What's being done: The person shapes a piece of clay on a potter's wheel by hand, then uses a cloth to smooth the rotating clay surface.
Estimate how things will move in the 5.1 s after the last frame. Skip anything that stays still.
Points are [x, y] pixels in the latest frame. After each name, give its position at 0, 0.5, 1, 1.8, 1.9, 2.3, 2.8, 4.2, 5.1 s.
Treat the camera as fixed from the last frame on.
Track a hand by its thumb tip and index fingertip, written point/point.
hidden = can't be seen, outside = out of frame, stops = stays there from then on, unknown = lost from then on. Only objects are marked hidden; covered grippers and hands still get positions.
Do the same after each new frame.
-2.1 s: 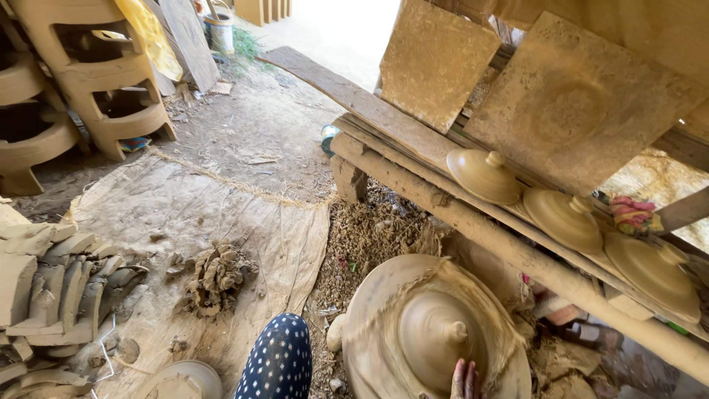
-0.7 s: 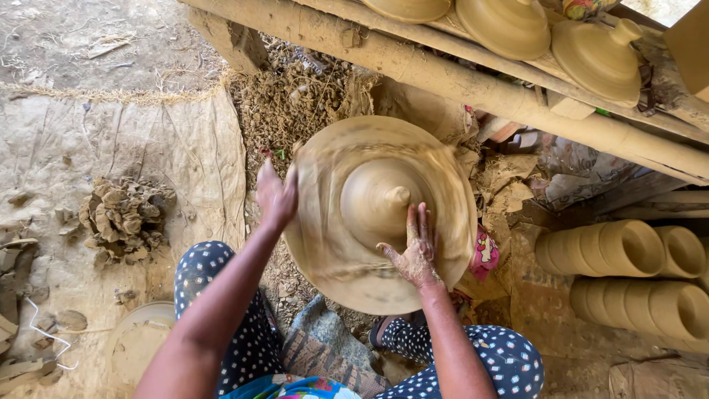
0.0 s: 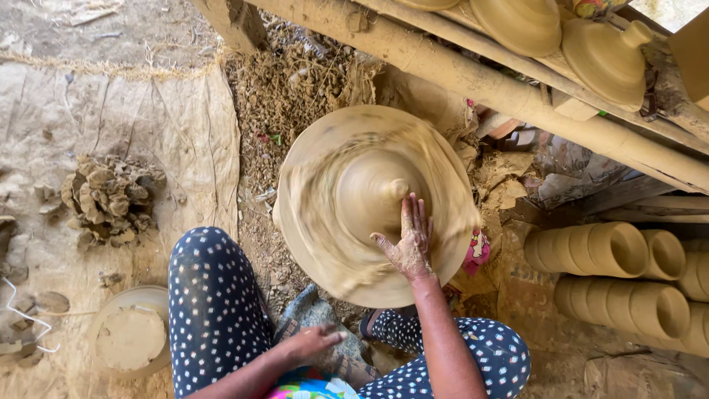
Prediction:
round potter's wheel: [377, 206] [375, 203] [375, 201] [374, 201] [373, 203] [377, 206] [379, 195] [361, 197] [374, 176]
domed clay lid with knob: [384, 196] [384, 193] [382, 191] [385, 191] [383, 190] [384, 191] [386, 192] [375, 199] [369, 178]
left hand: [346, 333]/[333, 321] [343, 331]/[332, 319] [345, 334]/[343, 325] [350, 333]/[347, 322] [351, 311]/[353, 300] [274, 161]/[271, 152] [278, 166]/[285, 153] [280, 166]/[283, 155] [252, 150]/[251, 149]
right hand: [372, 236]/[408, 195] [372, 235]/[409, 195] [370, 236]/[403, 196] [371, 241]/[396, 203] [371, 241]/[396, 203] [374, 242]/[402, 204] [371, 245]/[400, 205] [375, 216]/[394, 179] outside

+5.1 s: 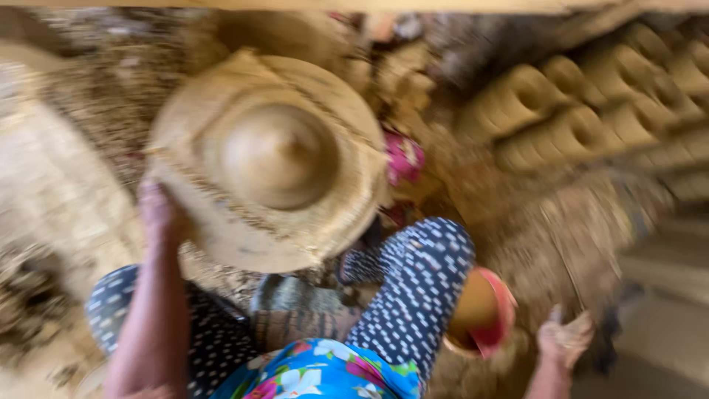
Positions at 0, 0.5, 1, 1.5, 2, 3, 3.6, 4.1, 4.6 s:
round potter's wheel: [266, 164] [294, 181] stops
pink cloth strip: hidden [479, 356] [561, 380] [475, 348] outside [641, 363] [686, 362] [640, 320] [533, 132]
right hand: [538, 303]/[575, 303] [521, 369]/[480, 360] outside [492, 351]/[497, 356] outside [453, 338]/[475, 329] [417, 386]/[447, 370] [636, 324]/[635, 302] [658, 81]/[690, 35]

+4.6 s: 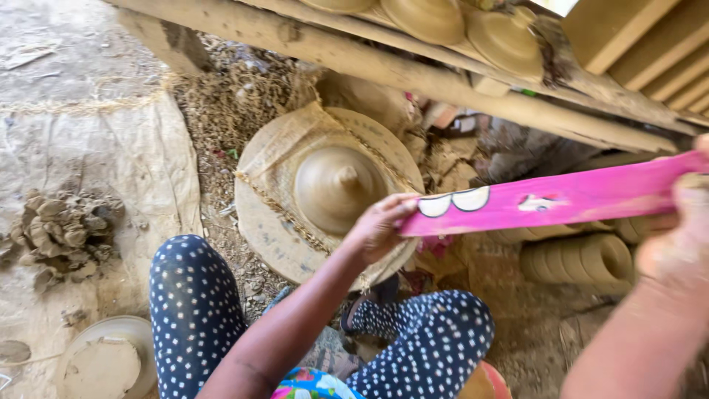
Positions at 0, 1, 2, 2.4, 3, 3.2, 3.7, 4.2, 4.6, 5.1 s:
round potter's wheel: [329, 199] [334, 211] [332, 213] [331, 211] [330, 217] [328, 212] [337, 207] [339, 207] [337, 202] [332, 190]
pink cloth strip: [548, 199] [360, 184] [361, 180] [359, 182] [359, 183] [359, 184] [361, 183] [363, 184] [361, 183] [376, 185]
left hand: [410, 203]/[416, 200] [264, 147]/[248, 155] [251, 143]/[242, 151] [237, 216]/[213, 217] [261, 276]/[253, 273] [269, 253]/[262, 247] [280, 267]/[276, 258] [298, 270]/[295, 263] [309, 262]/[307, 255] [326, 187]/[326, 174]
right hand: [656, 178]/[683, 147] [352, 188]/[357, 185] [350, 183]/[355, 188] [349, 185]/[355, 191] [348, 186]/[353, 191] [349, 188]/[353, 194] [351, 187]/[357, 194] stops

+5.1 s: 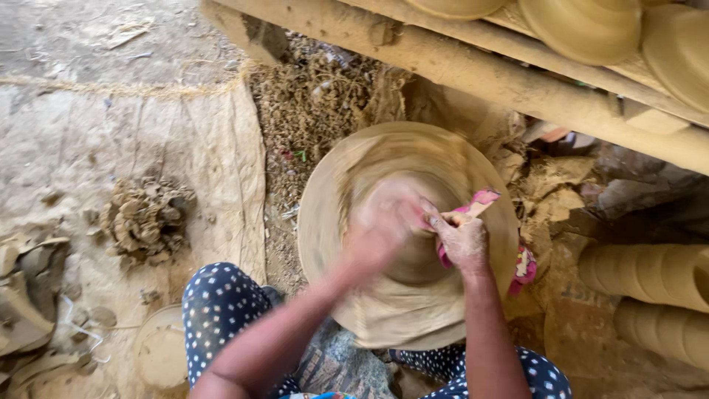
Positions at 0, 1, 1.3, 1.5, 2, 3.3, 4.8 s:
pink cloth strip: [456, 216] [439, 215] [435, 208] [430, 210] [436, 218] [436, 217] [437, 204]
left hand: [400, 225]/[401, 208] [374, 119]/[352, 103] [312, 237]/[313, 235] [280, 258]/[277, 253] [337, 165]/[332, 169] [346, 353]/[341, 351] [349, 358]/[347, 345]

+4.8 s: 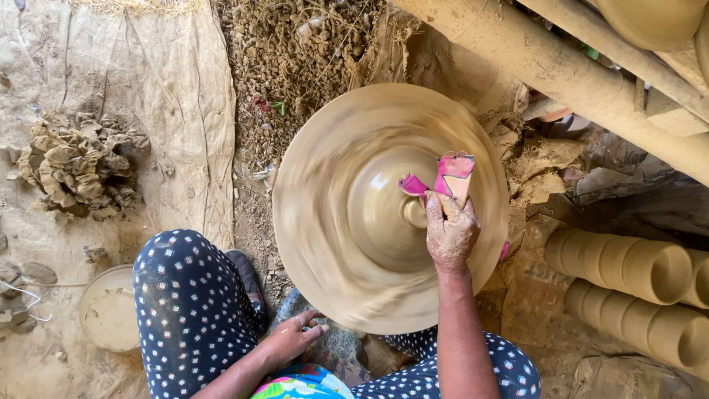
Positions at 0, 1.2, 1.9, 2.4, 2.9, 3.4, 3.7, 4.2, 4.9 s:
pink cloth strip: [441, 183] [444, 180] [445, 181] [449, 178] [450, 178] [453, 179] [453, 181] [452, 176] [465, 179]
left hand: [325, 328]/[323, 312] [262, 259]/[260, 251] [305, 155]/[313, 159] [329, 327]/[329, 321] [330, 328]/[326, 323] [330, 328]/[324, 319] [331, 328]/[324, 317] [329, 326]/[323, 314] [326, 320]/[321, 311]
right hand: [431, 197]/[433, 191] [435, 195]/[439, 191] [436, 195]/[440, 193] [435, 193]/[440, 191] [436, 194]/[441, 191] [438, 192]/[443, 190] [437, 191]/[443, 190] [439, 187]/[442, 184] [441, 195]/[451, 186]

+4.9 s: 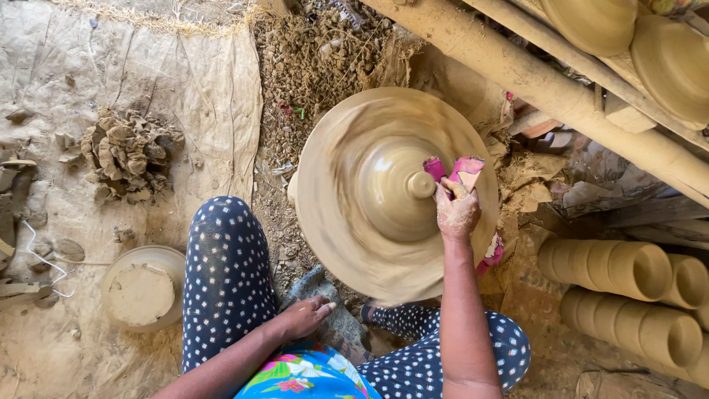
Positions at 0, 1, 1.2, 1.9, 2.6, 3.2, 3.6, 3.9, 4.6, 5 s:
pink cloth strip: [456, 172] [453, 175] [453, 176] [456, 179] [458, 184] [458, 185] [458, 185] [456, 188] [457, 192] [457, 196]
left hand: [332, 305]/[326, 301] [337, 309]/[328, 302] [337, 309]/[327, 302] [338, 313]/[328, 302] [340, 316]/[328, 302] [341, 316]/[328, 302] stops
right hand: [437, 186]/[445, 179] [432, 190]/[442, 181] [432, 190]/[441, 182] [434, 193]/[443, 185] [431, 196]/[442, 189] [430, 196]/[441, 190] [431, 197]/[441, 191] [432, 198]/[441, 192] [435, 201]/[442, 195] [435, 204]/[442, 197]

